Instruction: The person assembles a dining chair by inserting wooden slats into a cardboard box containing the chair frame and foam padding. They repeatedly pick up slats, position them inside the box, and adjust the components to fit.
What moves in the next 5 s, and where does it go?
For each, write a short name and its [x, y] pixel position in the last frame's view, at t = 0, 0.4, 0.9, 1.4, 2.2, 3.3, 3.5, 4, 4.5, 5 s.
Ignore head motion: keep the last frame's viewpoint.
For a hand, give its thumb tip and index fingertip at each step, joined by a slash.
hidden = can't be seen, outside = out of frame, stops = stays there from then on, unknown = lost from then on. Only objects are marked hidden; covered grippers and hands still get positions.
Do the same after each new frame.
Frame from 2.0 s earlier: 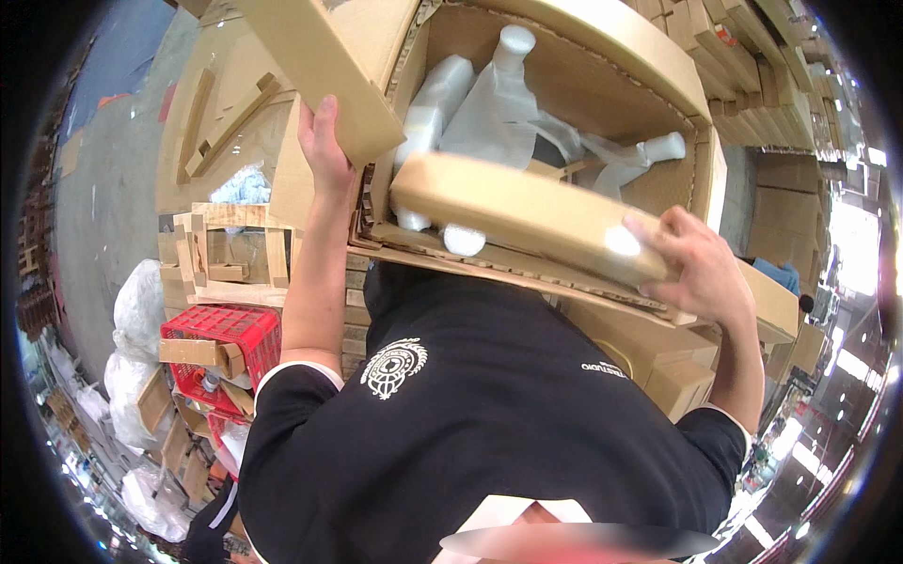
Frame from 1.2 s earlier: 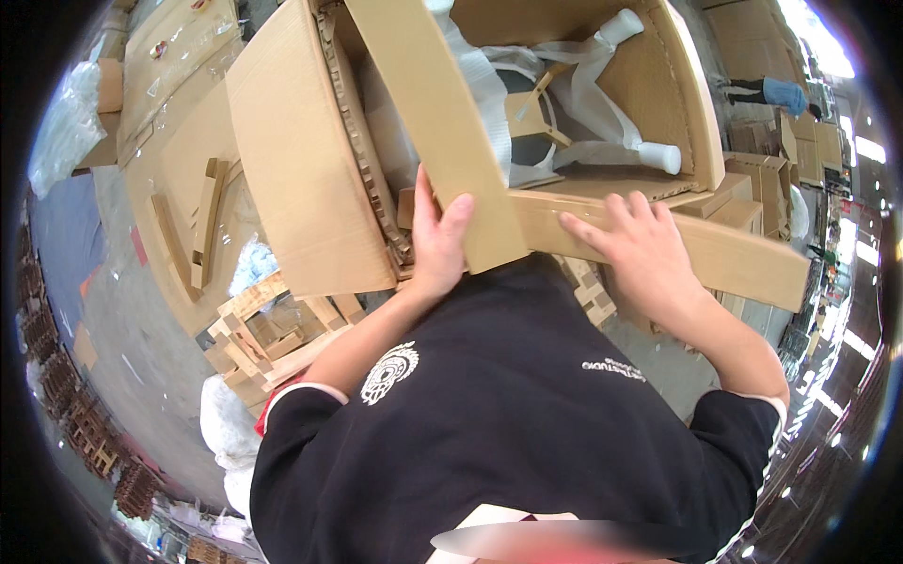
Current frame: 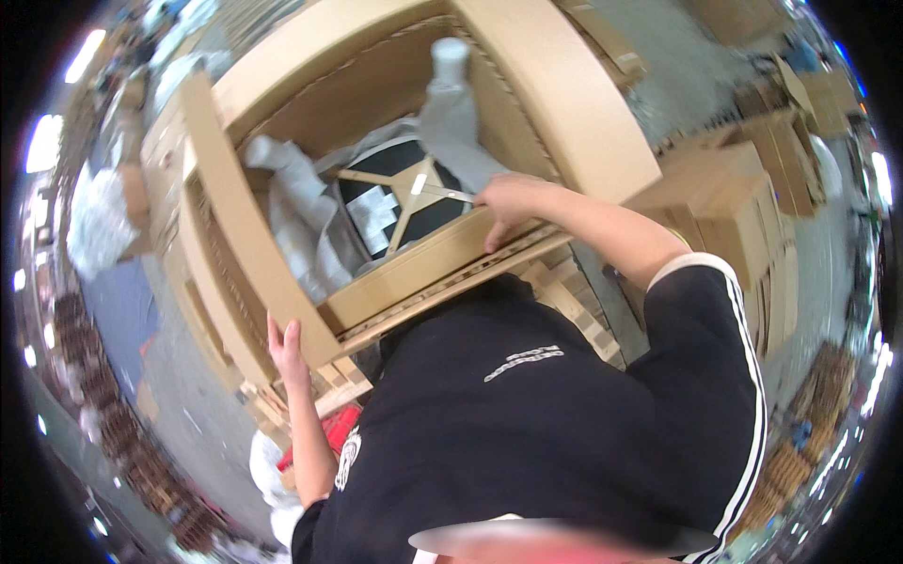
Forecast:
long cardboard spacer: [240, 226] [278, 100] [235, 56] [261, 66] [333, 113] [315, 121] stops
large open cardboard chair box: [402, 183] [402, 183] [402, 183] [402, 183] [402, 183] [381, 170] [348, 193] [360, 197] [302, 196] [308, 256]
wooden slat frames: [571, 303] [571, 303] [571, 303] [571, 303] [571, 303] [571, 303] [571, 303] [571, 303] [571, 303] [538, 423]
left hand: [293, 322]/[275, 302] [297, 264]/[369, 209] [309, 257]/[288, 239] [317, 336]/[299, 322] [302, 342]/[297, 332] [370, 328]/[377, 325] [360, 347]/[371, 336] [326, 346]/[313, 319] [323, 333]/[310, 319] [468, 394]/[471, 390]
right hand: [499, 254]/[482, 209] [363, 83]/[298, 88] [246, 84]/[205, 65] [267, 120]/[247, 126] [322, 138]/[293, 121] [273, 285]/[251, 266] [301, 368]/[275, 360] [297, 363]/[290, 353] [309, 362]/[284, 357] [301, 370]/[274, 363]

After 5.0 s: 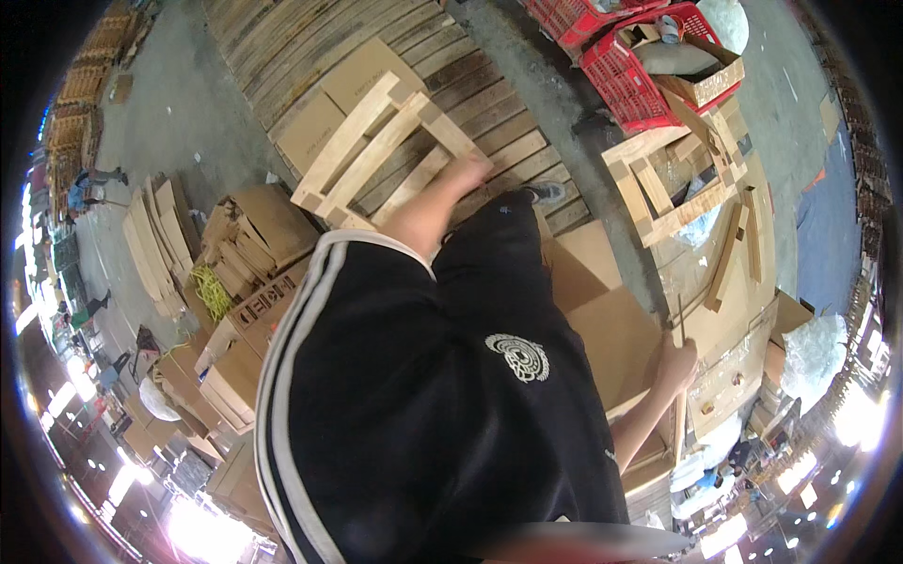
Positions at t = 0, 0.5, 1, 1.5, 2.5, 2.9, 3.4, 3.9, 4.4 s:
large open cardboard chair box: [621, 374] [604, 382] [563, 406] [544, 399] [519, 369] [524, 359] [526, 384] [544, 386] [550, 382]
wooden slat frames: [388, 155] [406, 173] [441, 125] [441, 125] [441, 125] [378, 183] [369, 215] [410, 271] [430, 253]
left hand: [486, 176]/[482, 172] [388, 243]/[383, 244] [516, 131]/[511, 128] [691, 328]/[693, 342] [569, 409]/[565, 458] [580, 416]/[583, 478] [582, 415]/[582, 467] [567, 383]/[559, 438] [557, 394]/[548, 453]
right hand: [666, 335]/[688, 341] [670, 327]/[689, 336] [661, 314]/[675, 320] [671, 376]/[676, 392] [402, 115]/[395, 105] [372, 104]/[361, 86] [415, 140]/[410, 128] [453, 157]/[449, 156] [502, 190]/[489, 179]

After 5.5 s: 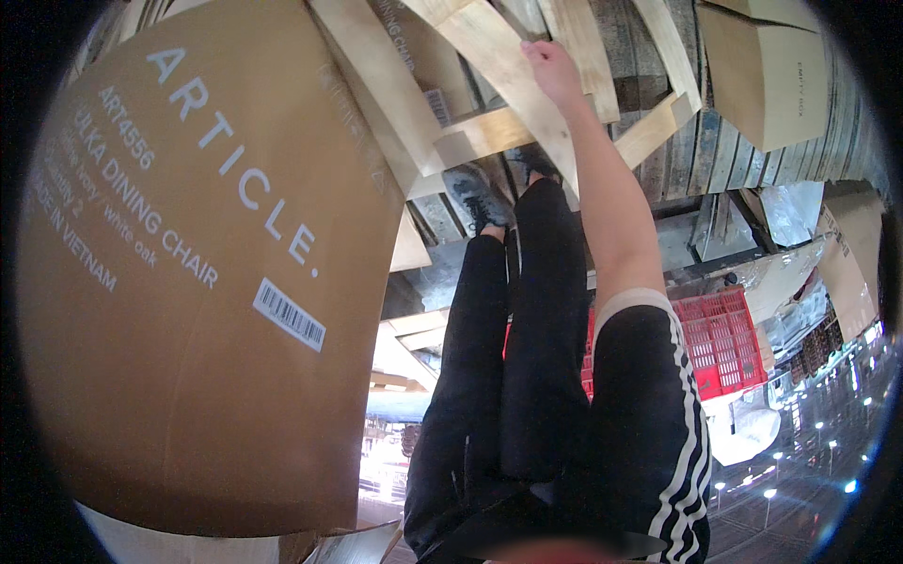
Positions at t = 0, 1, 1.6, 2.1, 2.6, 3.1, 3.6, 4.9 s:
large open cardboard chair box: [205, 268] [158, 328] [157, 377] [172, 406] [203, 438] stops
wooden slat frames: [522, 70] [538, 2] [465, 2] outside hidden [629, 455] [422, 522] [426, 350]
left hand: outside outside outside outside outside [606, 437]/[655, 381] [397, 515]/[387, 497] [788, 431]/[814, 421]
right hand: [511, 50]/[528, 49] [705, 55]/[671, 69] [561, 126]/[592, 80] [747, 119]/[725, 71] unknown

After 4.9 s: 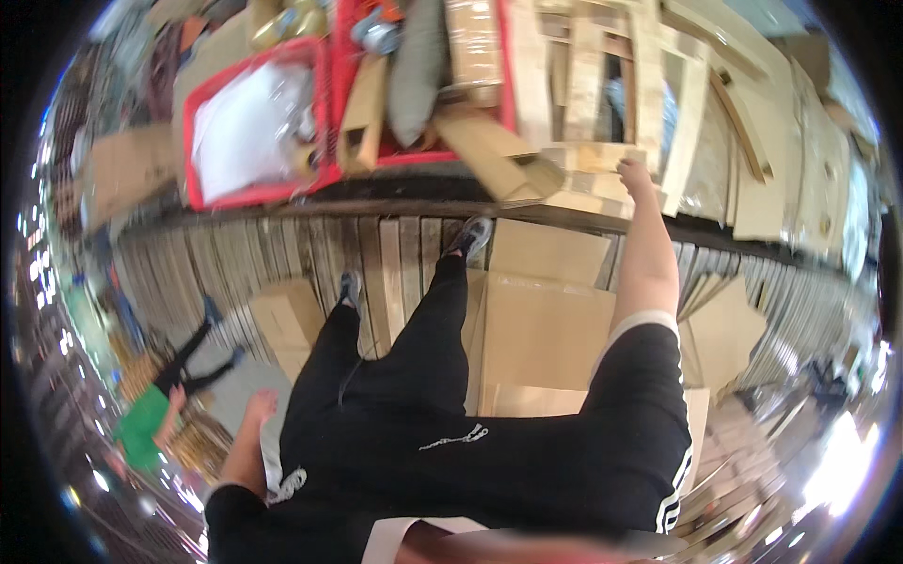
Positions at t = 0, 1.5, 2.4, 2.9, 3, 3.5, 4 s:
wooden slat frames: [593, 92] hidden hidden hidden [566, 125] stops
small carton marked EMPTY BOX: [299, 352] [303, 300] [267, 460] outside [486, 548] [482, 517] [482, 517]
small carton marked EMPTY BOX: [282, 310] [361, 354] [227, 232] [530, 437] [564, 423] [561, 369] outside
left hand: [277, 384]/[278, 392] [327, 381]/[336, 379] [186, 332]/[179, 305] [320, 542]/[331, 543] [371, 547]/[393, 549] [339, 524]/[377, 490] outside
right hand: [618, 166]/[621, 160] [285, 269]/[296, 269] outside outside [467, 558]/[479, 549] outside outside

